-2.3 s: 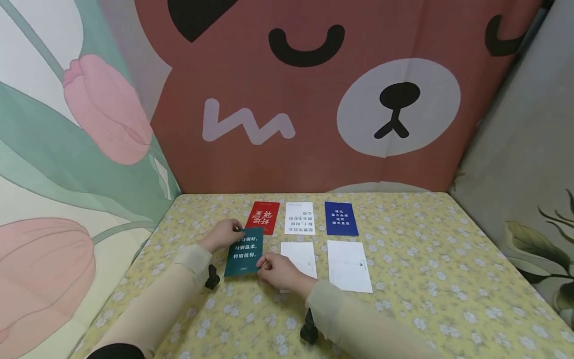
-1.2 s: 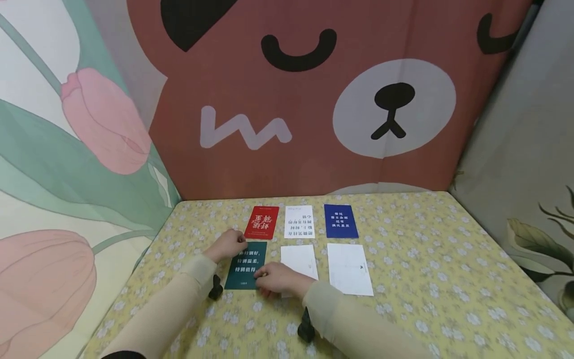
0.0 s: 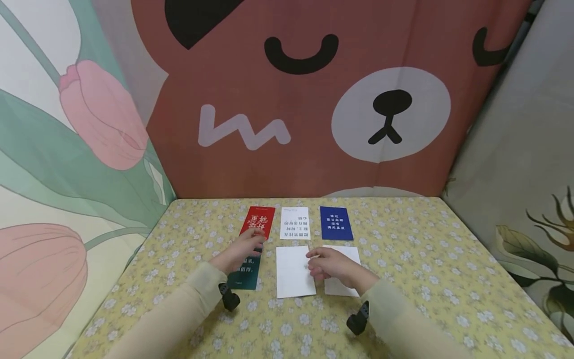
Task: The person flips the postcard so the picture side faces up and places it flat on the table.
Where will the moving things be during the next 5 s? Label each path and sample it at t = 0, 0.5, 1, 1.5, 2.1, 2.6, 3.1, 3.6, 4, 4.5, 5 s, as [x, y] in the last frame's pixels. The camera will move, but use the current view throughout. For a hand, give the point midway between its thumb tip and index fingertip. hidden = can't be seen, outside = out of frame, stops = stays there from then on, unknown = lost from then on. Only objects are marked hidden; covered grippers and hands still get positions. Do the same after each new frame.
blue postcard with two large characters and white back: [294, 271] [294, 271] [294, 271] [292, 270] [292, 272] [293, 265] [292, 263] [290, 258] [293, 246] [294, 242] [294, 234]
left hand: [266, 237] [272, 241] [273, 242] [275, 244] [279, 250] [278, 247] [274, 243] [272, 241] [274, 243] [274, 248] [272, 256]
right hand: [310, 261] [320, 272] [318, 270] [314, 270] [313, 272] [316, 271] [314, 272] [314, 267] [322, 240] [321, 228] [324, 220]

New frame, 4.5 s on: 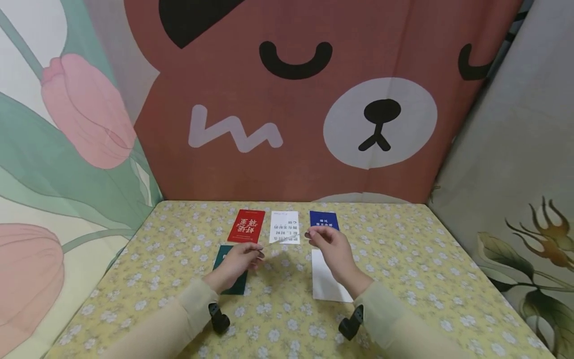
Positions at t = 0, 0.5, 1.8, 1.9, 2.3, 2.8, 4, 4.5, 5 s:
blue postcard with two large characters and white back: [284, 245] [285, 238] [285, 263] [284, 265] [285, 269] stops
left hand: [264, 252] [261, 260] [265, 278] [266, 279] [268, 285] [264, 282] [298, 276] [311, 274] [316, 273]
right hand: [311, 232] [314, 224] [305, 241] [305, 242] [303, 246] [303, 247] [341, 243] [349, 246] [351, 248]

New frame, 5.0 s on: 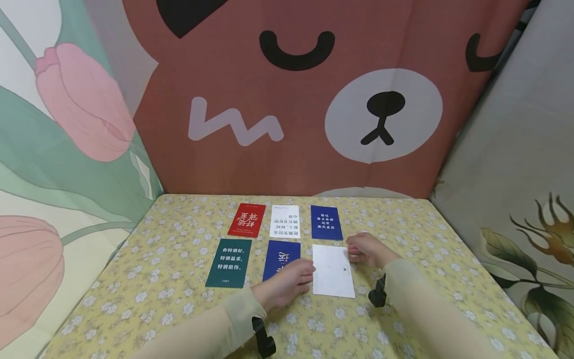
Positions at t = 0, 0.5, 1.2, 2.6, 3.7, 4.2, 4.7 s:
orange postcard with white back: [333, 270] [334, 267] [333, 266] [328, 239] [325, 250] [331, 267] [332, 271]
left hand: [316, 268] [319, 266] [319, 260] [313, 232] [306, 228] [314, 245] [317, 254]
right hand: [351, 243] [347, 243] [346, 245] [348, 247] [351, 272] [358, 284] [355, 290]

